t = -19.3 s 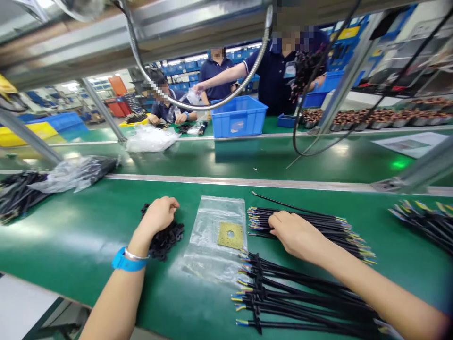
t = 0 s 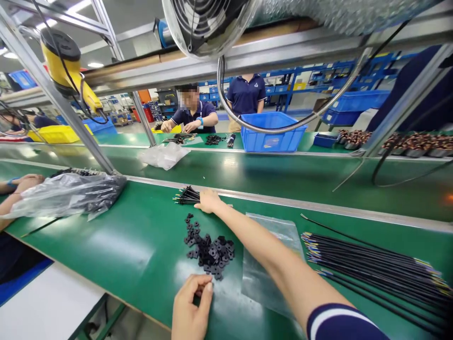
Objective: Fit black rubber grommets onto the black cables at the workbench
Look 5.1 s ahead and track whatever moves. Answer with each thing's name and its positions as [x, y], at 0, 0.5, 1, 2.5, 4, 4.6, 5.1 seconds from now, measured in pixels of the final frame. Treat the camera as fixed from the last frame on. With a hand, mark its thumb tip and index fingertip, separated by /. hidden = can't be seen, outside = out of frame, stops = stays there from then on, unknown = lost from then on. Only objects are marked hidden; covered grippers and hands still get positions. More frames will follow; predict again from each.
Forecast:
short black cable: [375, 301] [375, 301] [401, 310] hidden [410, 294] [409, 299] [416, 314]
black rubber grommet: hidden hidden hidden [305, 276] [273, 256] [287, 261] [298, 282]
left hand: [211, 286]/[213, 285] [196, 219]/[197, 216] [204, 226]/[200, 227] [304, 276]/[325, 279] [281, 261]/[287, 259] [299, 266]/[302, 261] [311, 285]/[315, 284]
right hand: [195, 202]/[198, 195] [279, 215]/[275, 205] [345, 282]/[338, 285] [292, 248]/[290, 249] outside [338, 281]/[337, 280] [350, 282]/[345, 279]

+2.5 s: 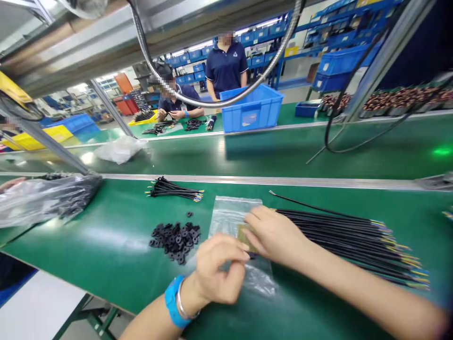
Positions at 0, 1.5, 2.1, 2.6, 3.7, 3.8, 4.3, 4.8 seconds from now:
short black cable: hidden [345, 262] [347, 265] [353, 278] [362, 296] [359, 295] [361, 300] [354, 303]
black rubber grommet: [251, 255] [231, 239] [247, 241] [256, 259] [265, 250] [265, 252] [265, 261] [273, 271]
left hand: [239, 258]/[251, 261] [230, 243]/[233, 242] [249, 246]/[253, 240] [259, 262]/[263, 261] [275, 248]/[262, 237] [276, 253]/[264, 237] [282, 273]/[271, 251] [292, 287]/[283, 269]
right hand: [246, 229]/[248, 230] outside [292, 254]/[292, 252] [302, 254]/[299, 251] [306, 270]/[297, 272] [307, 272]/[298, 275] [315, 273]/[303, 273] [316, 288]/[303, 286]

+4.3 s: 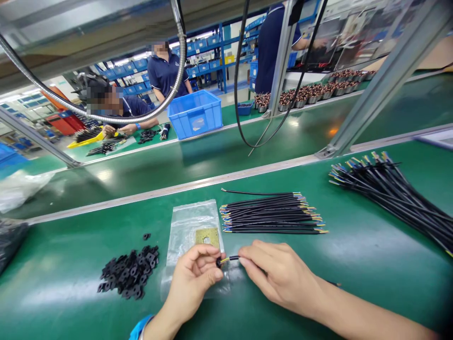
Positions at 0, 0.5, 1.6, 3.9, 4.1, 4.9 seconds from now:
black rubber grommet: [219, 262] [226, 269] [241, 281] stops
short black cable: hidden hidden [273, 233] [254, 275] [265, 278] [281, 265]
black rubber grommet: hidden hidden [148, 236] [233, 280] [234, 276] [240, 268]
left hand: [223, 272]/[216, 253] [233, 282]/[226, 266] [147, 239]/[150, 237] [246, 301]/[236, 277] [244, 285]/[234, 270] [175, 247]/[177, 236]
right hand: [246, 261]/[241, 263] [248, 274]/[242, 276] [246, 244]/[245, 243] unknown

